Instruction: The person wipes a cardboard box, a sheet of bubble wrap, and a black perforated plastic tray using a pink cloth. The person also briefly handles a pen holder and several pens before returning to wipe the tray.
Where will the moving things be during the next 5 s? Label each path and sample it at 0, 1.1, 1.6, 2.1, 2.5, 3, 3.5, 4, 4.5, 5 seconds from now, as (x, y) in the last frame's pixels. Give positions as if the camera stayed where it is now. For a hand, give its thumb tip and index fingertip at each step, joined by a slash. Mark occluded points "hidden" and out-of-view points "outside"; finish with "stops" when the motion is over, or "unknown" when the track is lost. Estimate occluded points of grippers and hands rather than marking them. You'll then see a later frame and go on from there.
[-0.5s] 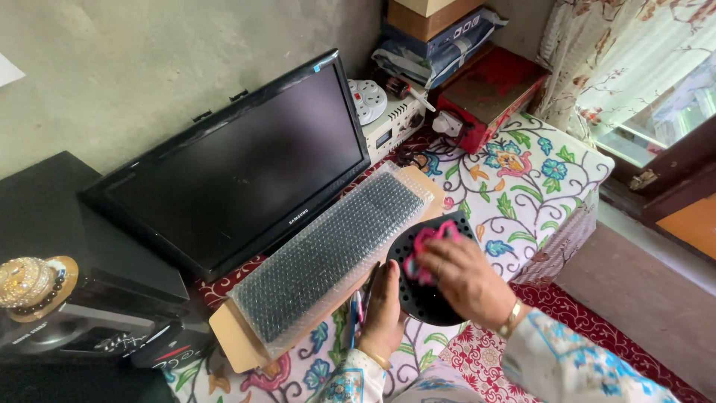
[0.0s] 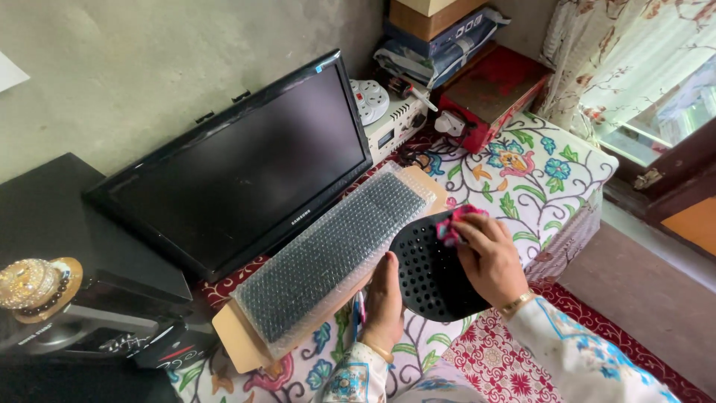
black perforated plastic tray: (439, 269) (437, 247) (418, 231) (422, 247) (437, 255) (415, 249) (409, 248) (400, 251) (406, 251) (399, 250)
pink cloth: (459, 224) (407, 263) (448, 246) (447, 218) (413, 230) (437, 232) (422, 236) (416, 233) (429, 225) (435, 243)
left hand: (387, 258)/(393, 248) (373, 254)/(387, 244) (373, 240)/(384, 229) (376, 248)/(384, 253) (395, 252)/(400, 251) (373, 253)/(378, 250) (370, 253)/(374, 250) (367, 264)/(379, 253) (372, 268)/(382, 254) (365, 271)/(381, 261)
right hand: (461, 251)/(450, 228) (420, 285)/(405, 256) (435, 275)/(440, 220) (455, 228)/(460, 204) (419, 262)/(403, 237) (443, 262)/(431, 238) (432, 270)/(419, 243) (429, 262)/(418, 236) (446, 245)/(440, 219) (438, 257)/(437, 226)

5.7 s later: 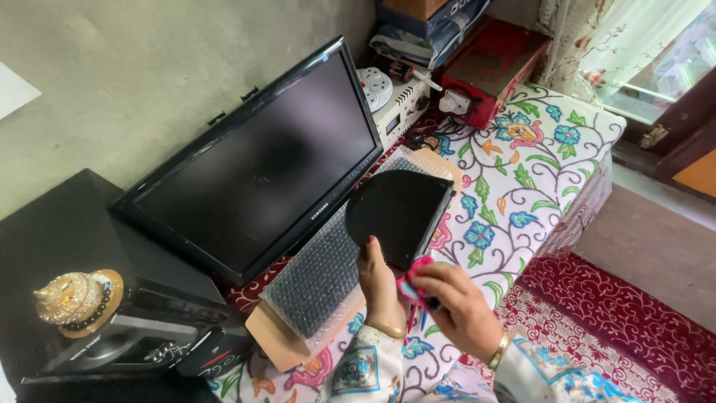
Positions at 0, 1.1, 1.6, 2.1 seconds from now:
black perforated plastic tray: (397, 216) (398, 221) (401, 230) (410, 222)
pink cloth: (416, 281) (422, 243) (429, 278) (429, 278)
left hand: (368, 239)/(378, 232) (395, 260)/(373, 233) (407, 268)/(404, 239) (427, 261)/(406, 229)
right hand: (428, 301)/(414, 279) (434, 264)/(419, 244) (452, 222)/(437, 219) (447, 227)/(439, 218)

